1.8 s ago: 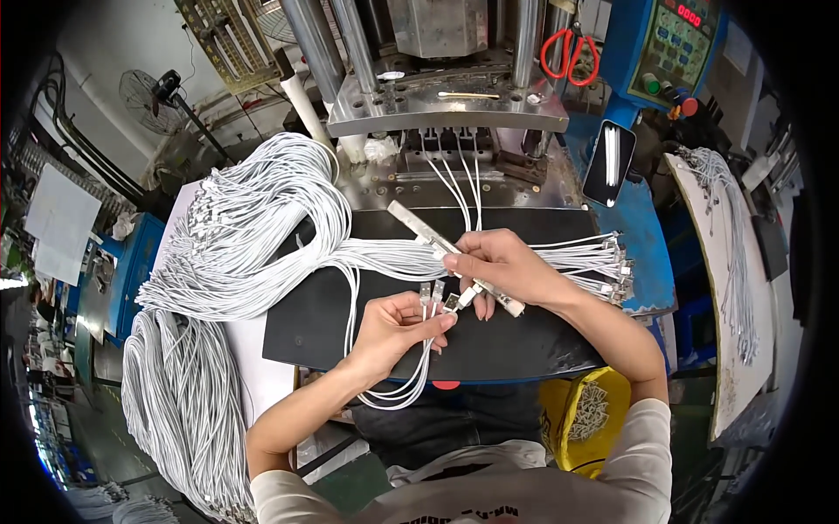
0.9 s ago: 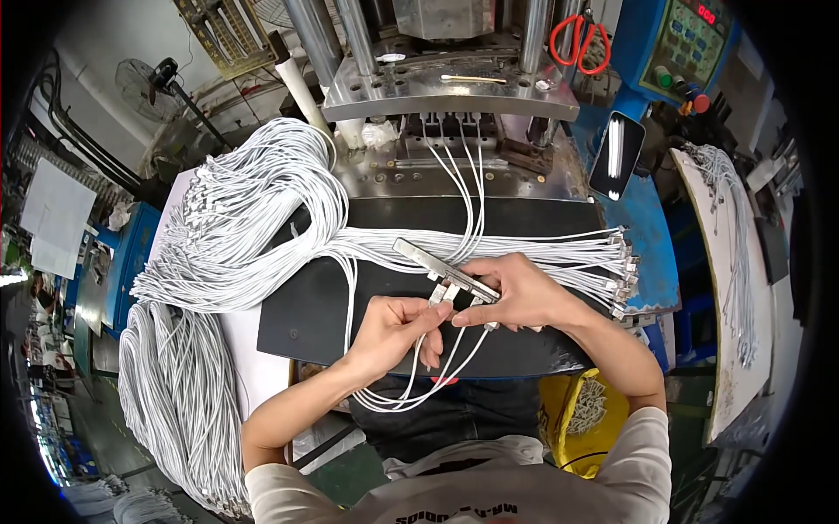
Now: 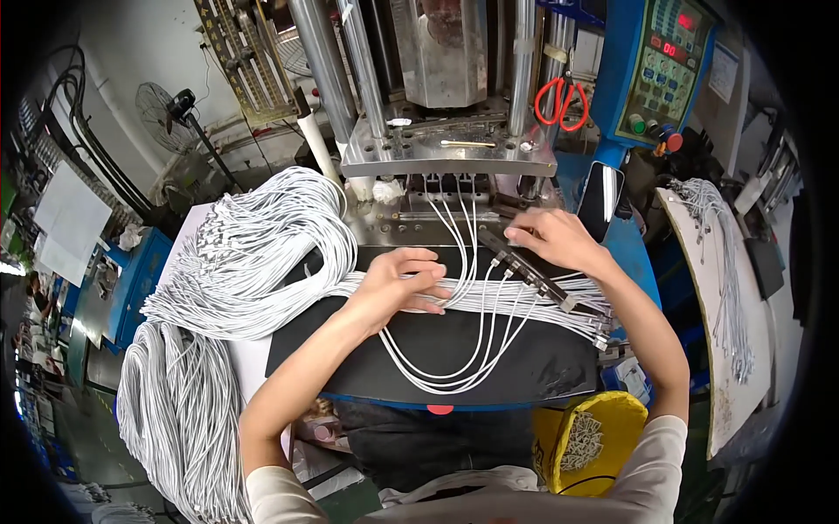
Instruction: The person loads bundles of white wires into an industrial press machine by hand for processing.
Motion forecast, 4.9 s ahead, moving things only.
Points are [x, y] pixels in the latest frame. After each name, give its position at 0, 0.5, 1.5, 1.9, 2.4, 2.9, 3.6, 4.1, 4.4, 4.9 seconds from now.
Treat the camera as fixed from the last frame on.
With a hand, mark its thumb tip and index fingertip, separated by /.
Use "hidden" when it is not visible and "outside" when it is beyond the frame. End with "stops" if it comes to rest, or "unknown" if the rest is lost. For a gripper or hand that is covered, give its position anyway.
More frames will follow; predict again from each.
metal connector jig bar: [524, 271] [524, 271] [519, 261] [473, 185] hidden hidden hidden hidden hidden hidden
bunch of three white cables: [465, 255] [450, 246] hidden hidden hidden hidden hidden hidden hidden hidden
bunch of three white cables: [480, 356] [480, 356] [476, 346] [465, 272] [467, 255] [490, 254] stops
left hand: [439, 265]/[440, 263] [454, 237]/[463, 248] [515, 306]/[505, 292] [489, 258]/[466, 256] [479, 212]/[458, 202] [483, 317]/[483, 244] [352, 396]/[376, 428] [393, 452]/[399, 427] unknown
right hand: [512, 233]/[519, 226] [491, 147]/[493, 142] [535, 274]/[546, 265] [488, 172]/[493, 168] [486, 204]/[479, 184] [493, 261]/[487, 220] [541, 404]/[515, 356] [543, 399]/[519, 354] [537, 399]/[513, 352] [536, 403]/[515, 354]

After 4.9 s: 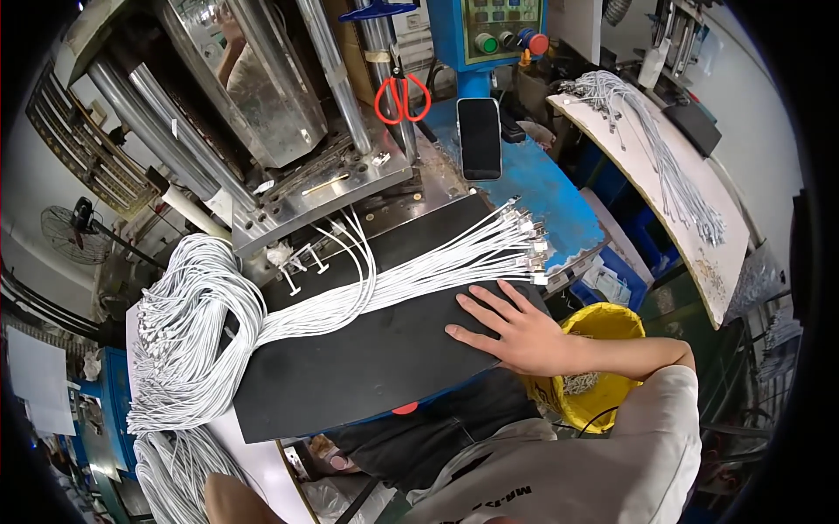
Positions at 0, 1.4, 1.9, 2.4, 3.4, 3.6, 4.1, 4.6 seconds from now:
metal connector jig bar: [309, 250] [309, 250] [309, 250] [309, 250] [309, 250] [309, 250] [345, 276] [358, 303]
bunch of three white cables: hidden hidden hidden hidden [398, 392] [387, 398] [374, 396] [377, 403]
white plastic sprue: [300, 267] [317, 259] [532, 326] hidden hidden hidden hidden hidden
right hand: [499, 364]/[451, 332] [312, 278]/[315, 272] [466, 305]/[450, 293] [385, 264]/[371, 257] [426, 321]/[393, 295] [410, 344]/[359, 311] [405, 261]/[394, 241] [351, 305]/[362, 319]

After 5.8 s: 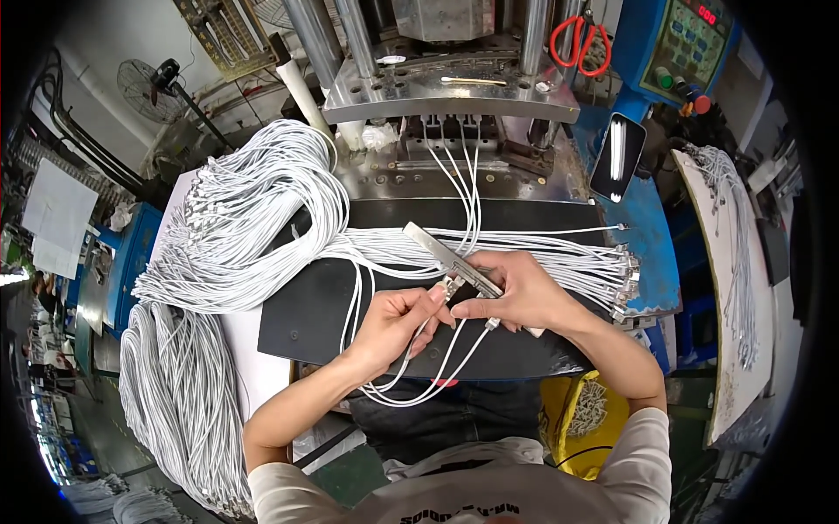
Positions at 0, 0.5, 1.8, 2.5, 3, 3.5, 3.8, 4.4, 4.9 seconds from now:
metal connector jig bar: [472, 278] [479, 280] [539, 212] [539, 212] [532, 206] hidden hidden hidden hidden
bunch of three white cables: [472, 216] [472, 216] [452, 194] [223, 193] hidden hidden hidden hidden hidden
bunch of three white cables: [417, 367] [424, 369] [490, 310] [490, 310] [492, 308] [479, 220] [474, 212] [475, 204] [475, 204]
left hand: [436, 288]/[448, 321] [437, 288]/[445, 308] [458, 175]/[469, 192] [235, 165]/[255, 182] [548, 295]/[530, 275] [493, 164]/[478, 167] [490, 136]/[460, 133] [484, 382]/[503, 316] [348, 379]/[368, 402]
right hand: [454, 315]/[460, 286] [453, 305]/[465, 286] [498, 97]/[503, 90] [459, 164]/[463, 141] [549, 217]/[567, 222] [496, 101]/[497, 91] [492, 121]/[486, 108] [512, 292]/[496, 226] [568, 383]/[542, 328]

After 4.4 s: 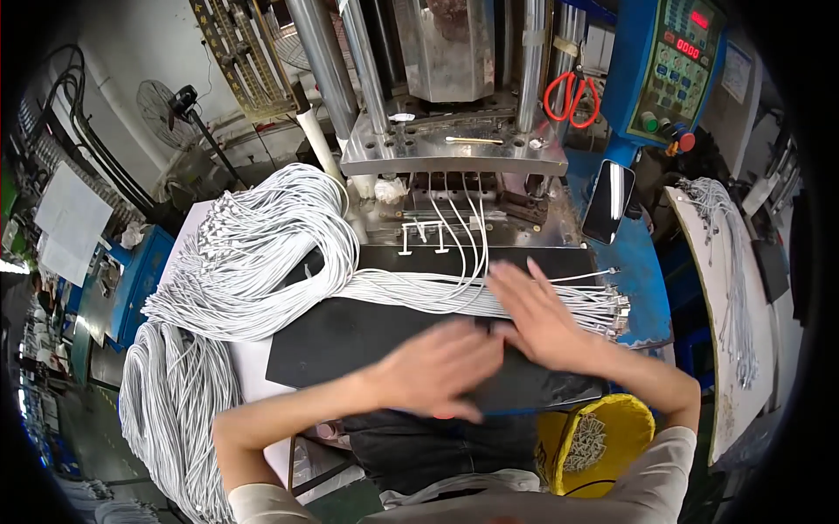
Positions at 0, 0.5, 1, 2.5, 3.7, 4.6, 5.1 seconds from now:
white plastic sprue: [422, 236] [422, 236] [422, 236] [580, 399] hidden hidden hidden
left hand: [477, 410]/[495, 357] [359, 408]/[375, 428] [357, 406]/[374, 429] [383, 275]/[376, 270] [386, 276]/[382, 272] [460, 348]/[471, 359] [445, 329]/[455, 335]
right hand: [504, 336]/[492, 281] [554, 412]/[530, 366] [553, 420]/[530, 364] [550, 319]/[543, 308] [609, 296]/[610, 278] [504, 338]/[461, 294] [483, 246]/[487, 227]

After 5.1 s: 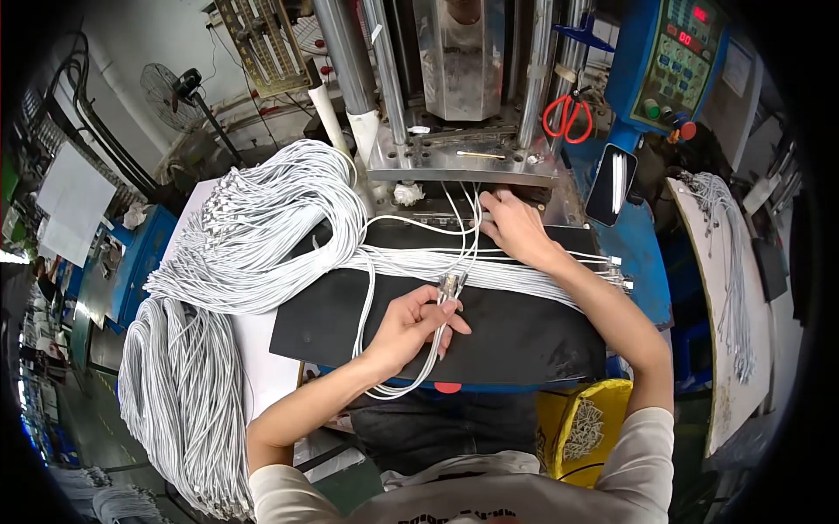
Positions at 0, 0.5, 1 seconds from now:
metal connector jig bar: [448, 207] [521, 265] [479, 277]
left hand: [452, 303]/[461, 309] [458, 311]/[462, 323] [467, 328]/[465, 335]
right hand: [486, 227]/[490, 208] [520, 294]/[521, 290] [478, 273]/[473, 301]

